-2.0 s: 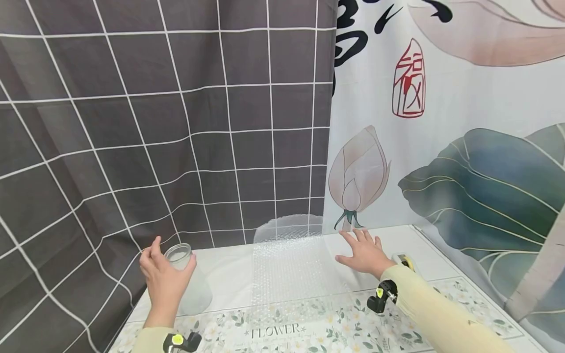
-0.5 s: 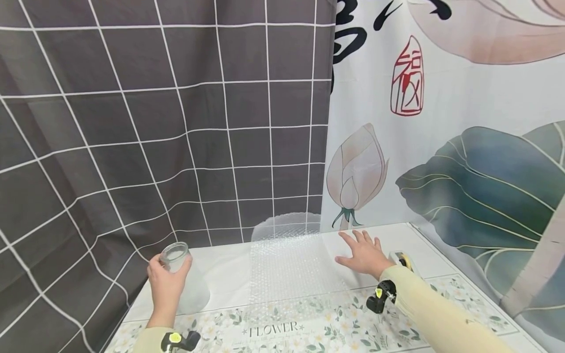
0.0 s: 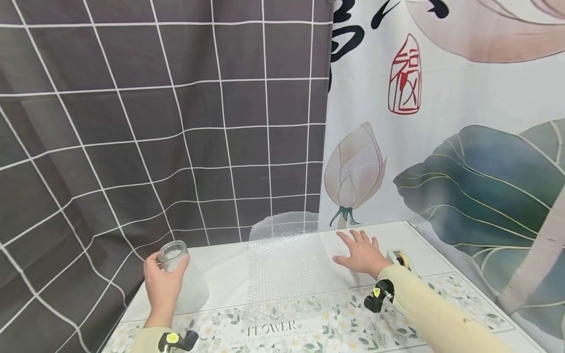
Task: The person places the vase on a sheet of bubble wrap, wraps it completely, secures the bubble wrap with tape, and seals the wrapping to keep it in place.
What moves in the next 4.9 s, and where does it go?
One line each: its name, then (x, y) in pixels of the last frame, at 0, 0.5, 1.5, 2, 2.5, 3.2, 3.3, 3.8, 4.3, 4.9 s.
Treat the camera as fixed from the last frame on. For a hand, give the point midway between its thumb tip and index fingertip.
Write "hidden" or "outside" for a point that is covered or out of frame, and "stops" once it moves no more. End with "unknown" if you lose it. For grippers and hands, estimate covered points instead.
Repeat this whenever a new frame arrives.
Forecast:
frosted glass vase: (186, 279) (204, 270) (244, 261) (261, 261) (270, 260) (276, 259) (276, 260) (278, 258) (281, 259) (285, 262)
left hand: (174, 256) (189, 243) (234, 233) (248, 233) (258, 234) (262, 233) (263, 234) (261, 234) (260, 237) (279, 257)
right hand: (341, 246) (337, 249) (304, 256) (294, 258) (286, 263) (283, 266) (283, 267) (289, 266) (297, 264) (302, 264)

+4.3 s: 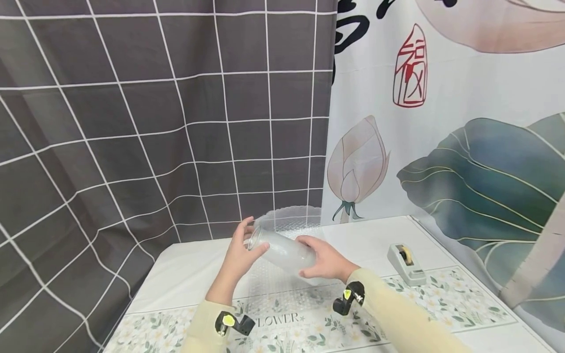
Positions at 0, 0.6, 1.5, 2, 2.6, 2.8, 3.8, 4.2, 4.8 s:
frosted glass vase: (284, 253) (287, 256) (294, 268) (296, 275) (299, 277) stops
left hand: (263, 231) (282, 252) (291, 271) (292, 278) (292, 280) (292, 280) (289, 287) (287, 281) (288, 279)
right hand: (300, 258) (304, 258) (309, 269) (310, 273) (311, 276) (309, 274) (345, 249) (335, 248) (314, 279)

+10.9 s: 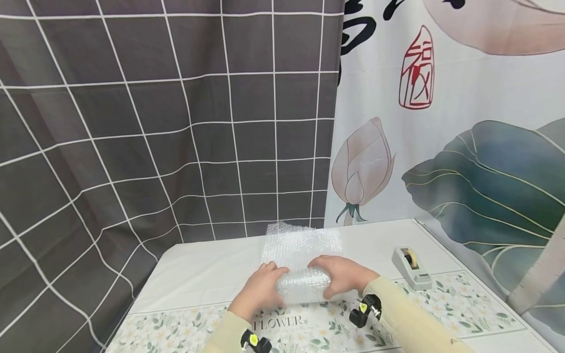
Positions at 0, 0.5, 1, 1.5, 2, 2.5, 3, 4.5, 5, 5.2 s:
clear bubble wrap sheet: (304, 266) (305, 270) (306, 274) (305, 275) stops
left hand: (291, 290) (287, 295) (284, 296) (285, 296) (285, 295) (284, 295) (280, 295) (296, 293) (295, 288) (295, 288)

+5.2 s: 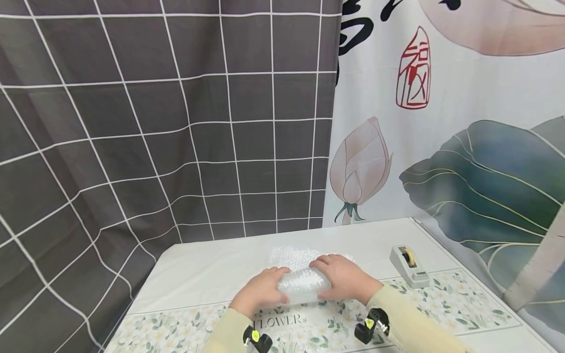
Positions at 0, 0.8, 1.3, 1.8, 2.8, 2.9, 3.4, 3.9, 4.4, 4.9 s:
left hand: (293, 287) (293, 287) (292, 286) (294, 283) (294, 295) (295, 295) (290, 290) (288, 290) (289, 295) (290, 301)

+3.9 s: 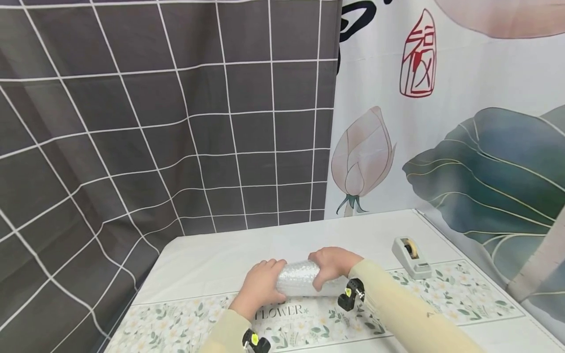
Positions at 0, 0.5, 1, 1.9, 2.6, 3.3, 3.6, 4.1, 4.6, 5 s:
left hand: (290, 282) (290, 288) (291, 293) (288, 283) (292, 282) (293, 285) (293, 285) (292, 275) (289, 271) (288, 269)
right hand: (318, 281) (310, 275) (309, 277) (311, 281) (307, 275) (306, 278) (305, 279) (306, 277) (300, 264) (393, 238)

